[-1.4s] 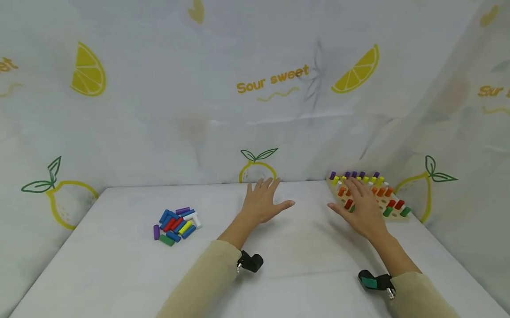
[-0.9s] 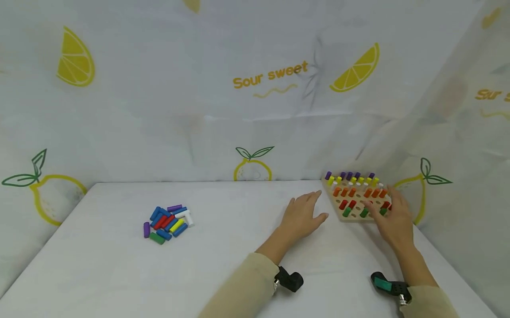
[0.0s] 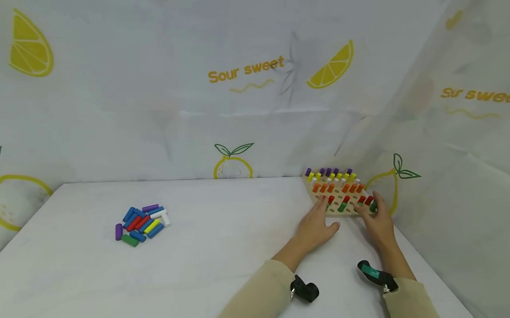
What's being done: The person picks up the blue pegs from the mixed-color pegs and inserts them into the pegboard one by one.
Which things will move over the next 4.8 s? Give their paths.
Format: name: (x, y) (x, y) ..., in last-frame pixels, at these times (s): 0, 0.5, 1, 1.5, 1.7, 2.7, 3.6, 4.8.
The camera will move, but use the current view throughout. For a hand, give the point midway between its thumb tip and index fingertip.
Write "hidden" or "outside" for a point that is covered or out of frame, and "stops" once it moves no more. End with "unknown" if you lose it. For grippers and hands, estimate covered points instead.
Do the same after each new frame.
wooden pegboard with colored pegs: (339, 194) (338, 194) (337, 193) (330, 194) (326, 195) (318, 197) (302, 199) (256, 199)
left hand: (340, 210) (340, 211) (338, 211) (332, 212) (327, 213) (314, 212) (296, 215) (243, 217)
right hand: (373, 198) (370, 199) (367, 201) (361, 203) (360, 205) (356, 206) (338, 206) (289, 209)

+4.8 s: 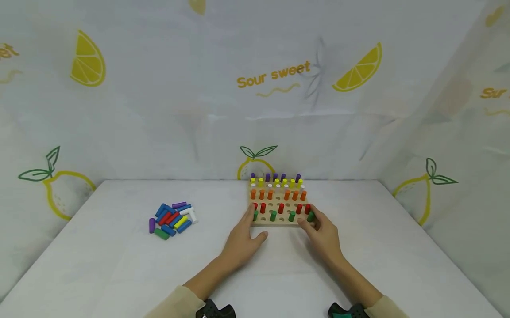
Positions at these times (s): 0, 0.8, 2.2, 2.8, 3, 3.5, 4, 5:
wooden pegboard with colored pegs: (279, 201) (249, 199) stops
blue peg: (160, 210) (160, 210) (160, 210) (161, 208) (161, 207) (162, 205) (161, 205) (165, 195)
left hand: (266, 218) (235, 214) (230, 210) (185, 200) (167, 202) (165, 207) (167, 204) (172, 195)
right hand: (312, 212) (281, 209) stops

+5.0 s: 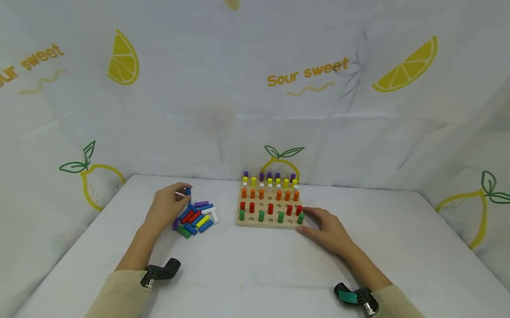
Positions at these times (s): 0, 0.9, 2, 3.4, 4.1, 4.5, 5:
blue peg: (188, 193) (237, 179) (242, 197) stops
left hand: (195, 193) (244, 175) (251, 195) (251, 197) (250, 200) (247, 199) (235, 196)

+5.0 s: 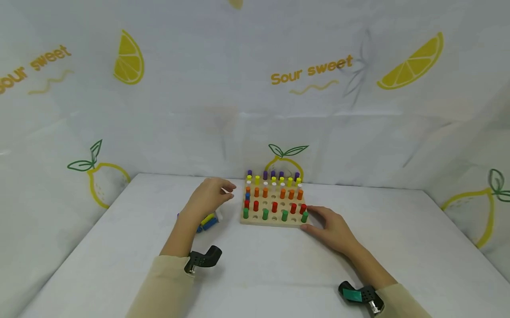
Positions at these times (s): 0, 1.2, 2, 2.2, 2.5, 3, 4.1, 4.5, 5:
blue peg: hidden (187, 212) (187, 205) (186, 204) (188, 202) (197, 196) (252, 186) (256, 184) (259, 191)
left hand: (240, 194) (197, 205) (193, 207) (193, 206) (194, 203) (203, 196) (259, 183) (264, 180) (265, 186)

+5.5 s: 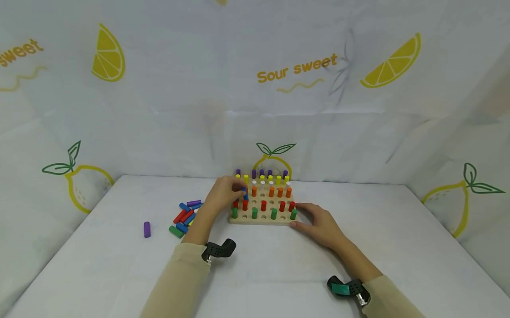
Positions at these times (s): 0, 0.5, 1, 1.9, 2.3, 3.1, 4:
left hand: (252, 192) (252, 193) (252, 194) (252, 197) (248, 192) (210, 188) (191, 204)

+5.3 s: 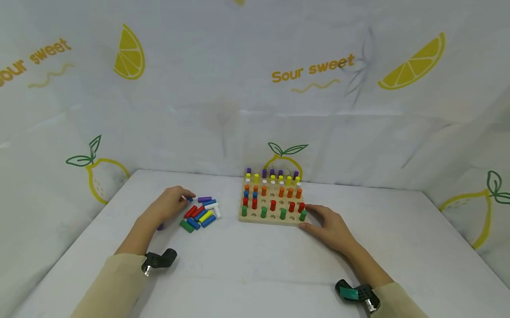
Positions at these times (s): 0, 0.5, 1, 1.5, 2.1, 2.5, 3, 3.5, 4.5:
blue peg: (190, 199) (200, 190) (222, 186) (250, 183) (269, 185) (263, 189) (264, 194) stops
left hand: (197, 200) (207, 192) (231, 185) (259, 182) (278, 182) (273, 186) (272, 190) (273, 194) (272, 195)

